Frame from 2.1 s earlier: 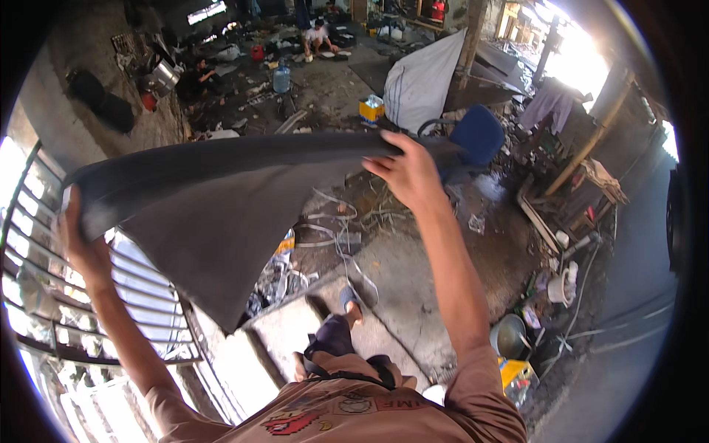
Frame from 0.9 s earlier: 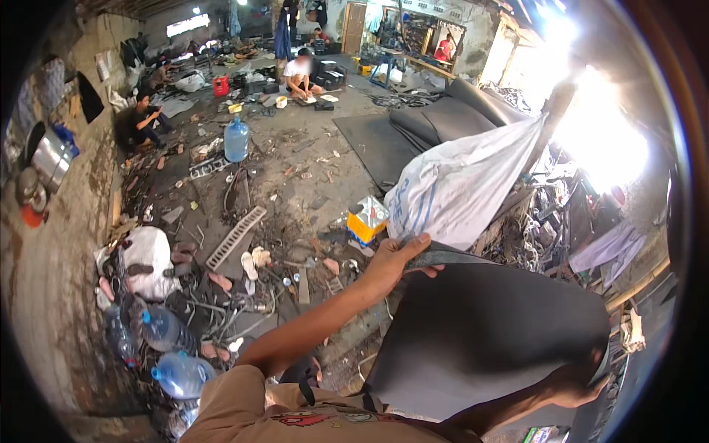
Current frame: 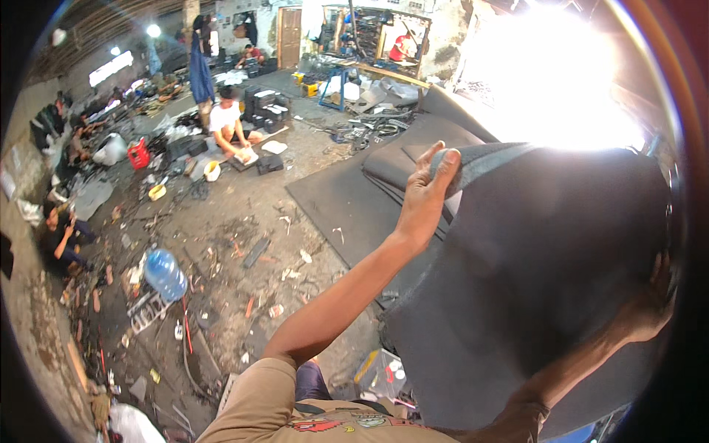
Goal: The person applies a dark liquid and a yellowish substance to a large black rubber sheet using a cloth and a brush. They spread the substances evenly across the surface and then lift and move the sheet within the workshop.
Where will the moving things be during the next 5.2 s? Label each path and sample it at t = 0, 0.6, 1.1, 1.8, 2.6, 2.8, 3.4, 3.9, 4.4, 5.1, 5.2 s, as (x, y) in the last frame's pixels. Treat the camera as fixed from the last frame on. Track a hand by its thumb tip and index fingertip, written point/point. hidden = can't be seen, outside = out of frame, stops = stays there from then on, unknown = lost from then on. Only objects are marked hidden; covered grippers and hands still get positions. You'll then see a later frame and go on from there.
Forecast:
large black rubber sheet: (537, 282) (420, 145) (379, 91) (344, 61) (293, 65) (275, 60) (255, 61) (268, 52) (283, 43) (306, 40) (310, 40)
left hand: (449, 157)/(458, 163) (363, 91)/(371, 96) (344, 59)/(349, 64) (323, 40)/(324, 41) (278, 33)/(279, 34) (268, 27)/(269, 28) (250, 32)/(248, 33) (262, 34)/(262, 36) (273, 32)/(273, 33) (293, 30)/(294, 30) (298, 29)/(299, 29)

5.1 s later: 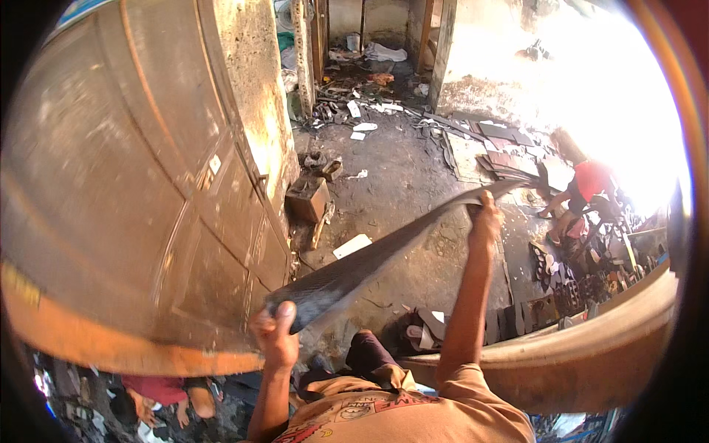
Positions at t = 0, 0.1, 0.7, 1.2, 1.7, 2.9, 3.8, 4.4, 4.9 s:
large black rubber sheet: (377, 257) (392, 241) (458, 199) (452, 186) (404, 166) (391, 185) (396, 173) stops
cut plastic container of yellowish liquid: (330, 169) (330, 169) (330, 169) (330, 169) (330, 169) (330, 169) (330, 175) (338, 172) (367, 158)
left hand: (273, 307)/(279, 306) (297, 242)/(305, 242) (393, 127)/(395, 134) (396, 117)/(394, 122) (369, 124)/(367, 124) (360, 132)/(359, 136) (388, 129)/(392, 129) (343, 168)/(347, 181) (370, 162)/(375, 168)
right hand: (473, 188)/(464, 191) (491, 174)/(484, 177) (509, 151)/(508, 164) (487, 135)/(491, 143) (433, 125)/(434, 131) (356, 185)/(355, 185) (320, 182)/(316, 186) (323, 182)/(320, 182) (318, 164)/(314, 166)

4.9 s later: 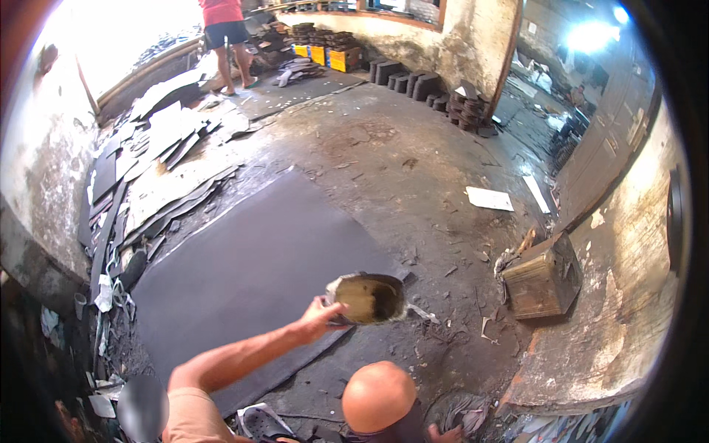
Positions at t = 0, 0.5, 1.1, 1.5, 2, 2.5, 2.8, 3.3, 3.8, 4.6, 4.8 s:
large black rubber sheet: (255, 286) (255, 286) (255, 286) (255, 286) (255, 286) (255, 286) (255, 286) (255, 286) (255, 286) (255, 310) (262, 310)
cut plastic container of yellowish liquid: (368, 299) (209, 273) (191, 279) (188, 272) (137, 334) (144, 407) (140, 411) (134, 397) stops
bundled grey cloth: (459, 416) (418, 349) (321, 301) (323, 301) (279, 262) (181, 273) (238, 313) (243, 249) (299, 228) (281, 237) (248, 213)
left hand: (344, 307)/(333, 299) (201, 285)/(188, 278) (194, 291)/(168, 284) (194, 284)/(163, 275) (129, 349)/(134, 349) (142, 421)/(150, 423) (141, 423)/(148, 425) (165, 311)/(164, 305) (139, 318)/(125, 310) (188, 435)/(191, 436) (231, 414)/(232, 415)
right hand: (448, 415)/(467, 408) (393, 371)/(405, 359) (306, 325)/(313, 305) (301, 326)/(314, 313) (252, 273)/(267, 271) (166, 295)/(172, 290) (226, 335)/(228, 328) (226, 265)/(239, 262) (276, 231)/(294, 232) (258, 247)/(273, 247) (231, 227)/(242, 225)

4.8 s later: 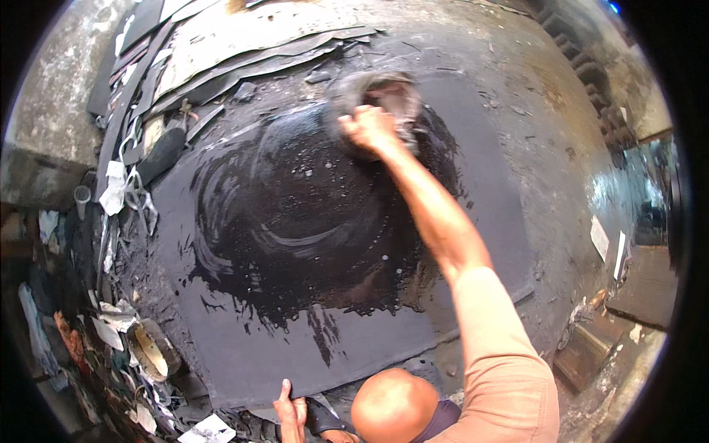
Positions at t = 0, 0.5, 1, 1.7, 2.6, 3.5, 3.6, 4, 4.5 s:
large black rubber sheet: (338, 238) (335, 241) (327, 248) stops
bundled grey cloth: (374, 111) (450, 160) (425, 119) (297, 157) (436, 188) (179, 219) (190, 202) (383, 179) (206, 246)
left hand: (281, 384)/(276, 376) (264, 402)/(268, 400) (245, 392)/(221, 391) (253, 378)/(208, 366) (202, 352)/(197, 352) (233, 356)/(226, 354) (235, 353)/(229, 351) (234, 352)/(227, 350) (249, 395)/(232, 384)
right hand: (346, 126)/(361, 126) (425, 165)/(438, 171) (414, 137)/(425, 136) (268, 169)/(287, 169) (416, 180)/(438, 188) (174, 233)/(179, 227) (176, 228)/(184, 221) (353, 184)/(380, 188) (205, 274)/(211, 272)

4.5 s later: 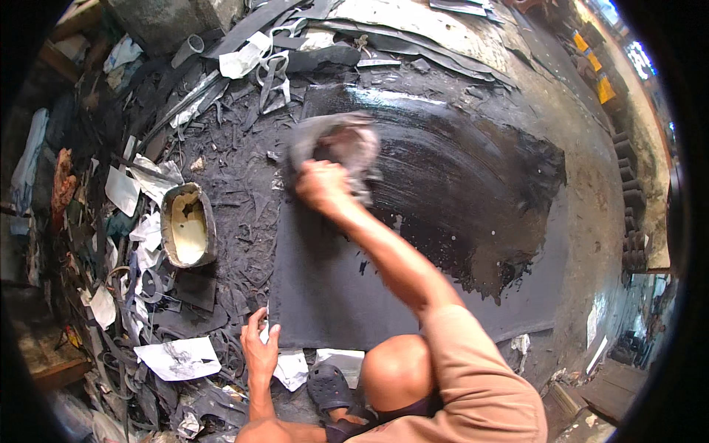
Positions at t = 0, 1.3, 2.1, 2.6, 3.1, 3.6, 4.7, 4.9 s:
cut plastic container of yellowish liquid: (188, 226) (188, 226) (188, 226) (188, 226) (188, 226) (182, 223) (417, 288) (427, 291)
bundled grey cloth: (332, 155) (475, 232) (570, 233) (565, 265) (362, 207) (481, 252) (538, 320) (543, 317)
left hand: (280, 327)/(264, 308) (245, 322)/(245, 325) (253, 308)/(251, 314) (221, 313)/(221, 317) (169, 293)/(172, 284) (187, 235)/(173, 228) (372, 303)/(355, 273) (400, 307)/(366, 269)
right hand: (313, 180)/(317, 182) (448, 246)/(454, 254) (564, 223)/(563, 233) (559, 256)/(557, 274) (332, 239)/(335, 237) (456, 258)/(459, 266) (506, 325)/(506, 326) (530, 312)/(530, 318)

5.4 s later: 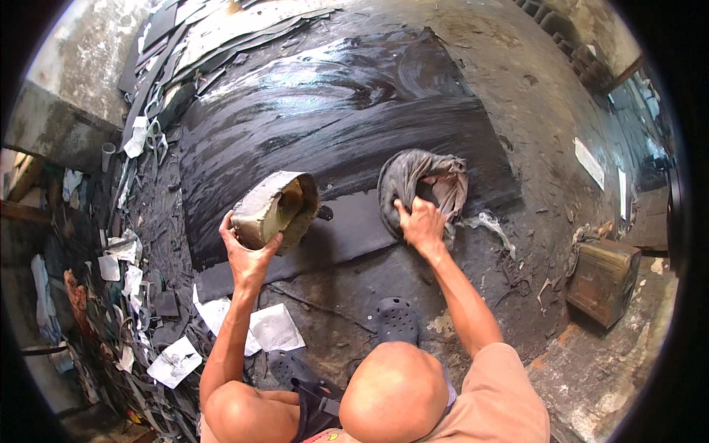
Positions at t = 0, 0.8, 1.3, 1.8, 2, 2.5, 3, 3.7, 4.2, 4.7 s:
large black rubber sheet: (338, 150) (338, 150) (338, 150) (338, 150) (338, 150) (338, 150) (338, 150) (338, 150) (338, 150) (346, 161)
cut plastic container of yellowish liquid: (275, 212) (156, 295) (148, 276) (148, 258) stops
bundled grey cloth: (423, 194) (293, 201) (356, 195) (254, 235) (217, 226) (413, 193) (241, 235) (419, 89) (207, 170) (516, 170)
left hand: (280, 236)/(233, 211) (144, 318)/(161, 315) (140, 293)/(145, 290) (144, 278)/(153, 275) (147, 283)/(158, 283) (178, 324)/(177, 319) (194, 312)/(190, 304) (217, 317)/(211, 315) (227, 308)/(220, 306) (199, 299)/(203, 299)
right hand: (397, 203)/(413, 210) (280, 231)/(282, 230) (330, 222)/(351, 229) (254, 264)/(262, 257) (216, 260)/(221, 258) (396, 210)/(416, 215) (241, 266)/(238, 260) (393, 87)/(409, 95) (200, 202)/(201, 199) (498, 163)/(511, 175)

